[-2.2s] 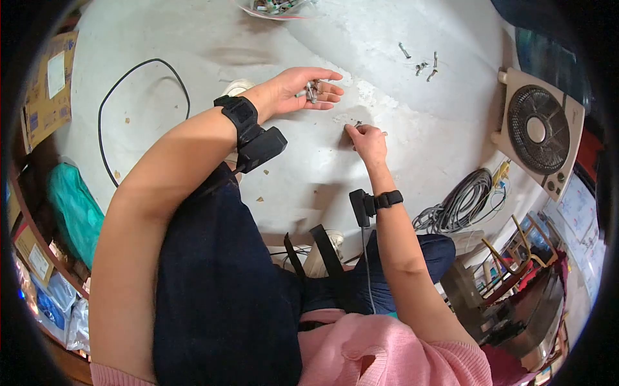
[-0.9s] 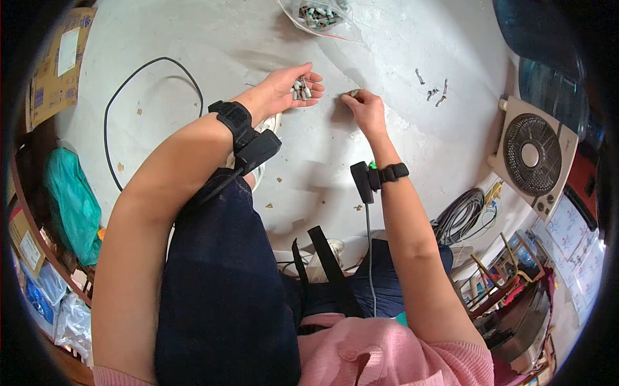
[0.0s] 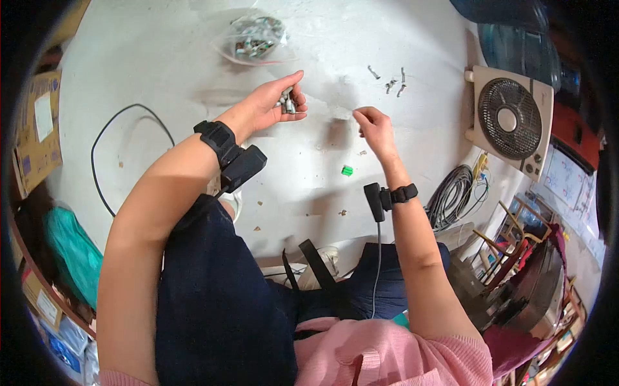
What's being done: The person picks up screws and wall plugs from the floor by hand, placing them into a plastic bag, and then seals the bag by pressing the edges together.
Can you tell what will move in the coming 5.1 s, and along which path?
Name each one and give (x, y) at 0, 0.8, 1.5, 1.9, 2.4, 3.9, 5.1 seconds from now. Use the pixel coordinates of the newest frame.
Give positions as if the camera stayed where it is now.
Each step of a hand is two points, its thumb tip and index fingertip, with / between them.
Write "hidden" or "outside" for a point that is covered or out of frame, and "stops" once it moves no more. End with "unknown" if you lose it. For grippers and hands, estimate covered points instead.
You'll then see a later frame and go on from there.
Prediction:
handful of screws with wall plugs: (287, 100) (350, 90) (353, 89) (347, 86) (347, 86) (350, 90) (338, 80)
screw with wall plug: (400, 90) (388, 90) (359, 95) hidden hidden hidden hidden
screw with wall plug: (402, 74) (402, 74) (402, 74) (402, 74) (402, 74) (402, 74) (394, 84)
left hand: (302, 75)/(298, 93) (368, 76)/(370, 86) (369, 84)/(370, 83) (359, 71)/(364, 80) (356, 65)/(367, 80) (362, 72)/(367, 82) (354, 66)/(358, 70)
right hand: (358, 111)/(358, 113) (391, 94)/(386, 97) (363, 97)/(368, 103) (371, 90)/(374, 96) (391, 93)/(393, 97) (388, 95)/(386, 95) (397, 84)/(398, 84)

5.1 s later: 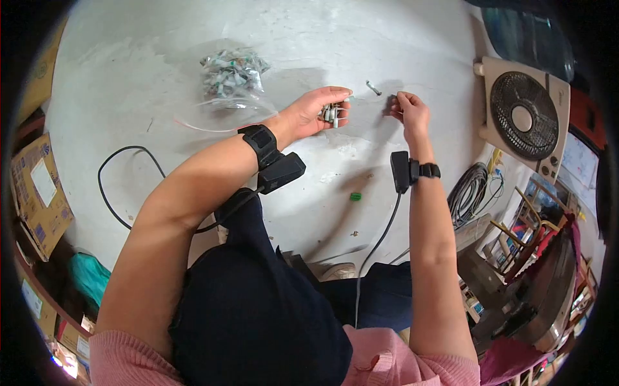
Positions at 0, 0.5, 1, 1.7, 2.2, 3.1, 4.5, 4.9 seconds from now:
clear zip bag of screws and wall plugs: (233, 82) (233, 82) (233, 82) (233, 82) (233, 82) (231, 75) (265, 128) (261, 125)
handful of screws with wall plugs: (331, 113) (341, 114) (336, 115) (339, 117) (284, 166) hidden hidden hidden
screw with wall plug: (397, 96) (387, 110) hidden hidden hidden hidden hidden hidden
screw with wall plug: (373, 88) (373, 88) (375, 89) (360, 108) hidden hidden hidden hidden
left hand: (347, 94)/(352, 96) (350, 94)/(362, 97) (348, 96)/(356, 98) (351, 98)/(361, 103) (297, 134)/(313, 151) (188, 87)/(211, 78) (218, 143)/(226, 127) (213, 141)/(211, 134)
right hand: (400, 97)/(401, 96) (395, 105)/(386, 95) (378, 92)/(384, 89) (376, 109)/(371, 110) (341, 102)/(346, 98) (258, 83)/(266, 77) (316, 144)/(318, 130) (318, 144)/(322, 139)

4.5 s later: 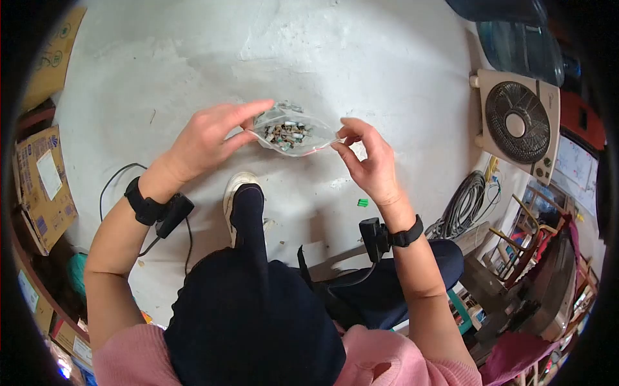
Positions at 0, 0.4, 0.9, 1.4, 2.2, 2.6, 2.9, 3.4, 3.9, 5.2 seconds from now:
clear zip bag of screws and wall plugs: (289, 131) (285, 129) (287, 124) (288, 129) (295, 122) (301, 122) (301, 123) (308, 125) (320, 131) (293, 123)
left hand: (252, 138)/(263, 123) (246, 138)/(246, 130) (248, 135)/(246, 128) (258, 139)/(257, 134) (273, 120)/(272, 116) (280, 119)/(277, 116) (288, 122)/(285, 120) (298, 123)/(295, 121) (313, 122)/(308, 122) (259, 111)/(260, 110)
right hand: (339, 145)/(341, 132) (339, 146)/(343, 141) (345, 145)/(348, 141) (337, 149)/(342, 142) (344, 134)/(352, 133) (346, 133)/(354, 134) (345, 133)/(351, 134) (343, 133)/(351, 135) (344, 133)/(352, 134) (349, 129)/(354, 127)

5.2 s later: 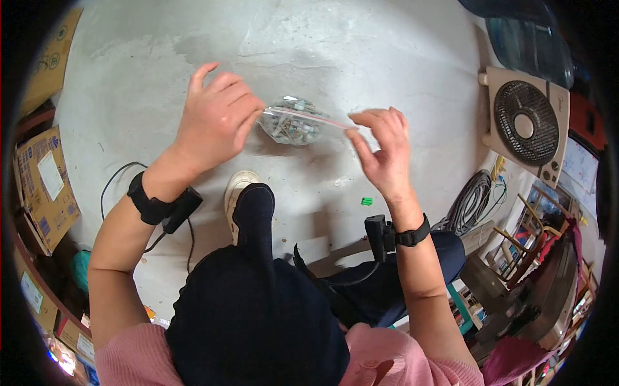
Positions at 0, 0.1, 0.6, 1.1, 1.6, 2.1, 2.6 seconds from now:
clear zip bag of screws and wall plugs: (294, 121) (295, 119) (290, 112) (329, 125) (538, 268) hidden hidden
left hand: (256, 112)/(257, 111) (259, 112)/(261, 111) (278, 130)/(279, 127) (288, 144)/(297, 143) (518, 367)/(547, 354) unknown
right hand: (352, 130)/(357, 128) (336, 124)/(338, 118) (309, 131)/(309, 130) (362, 158)/(361, 154) (493, 314)/(502, 311) unknown

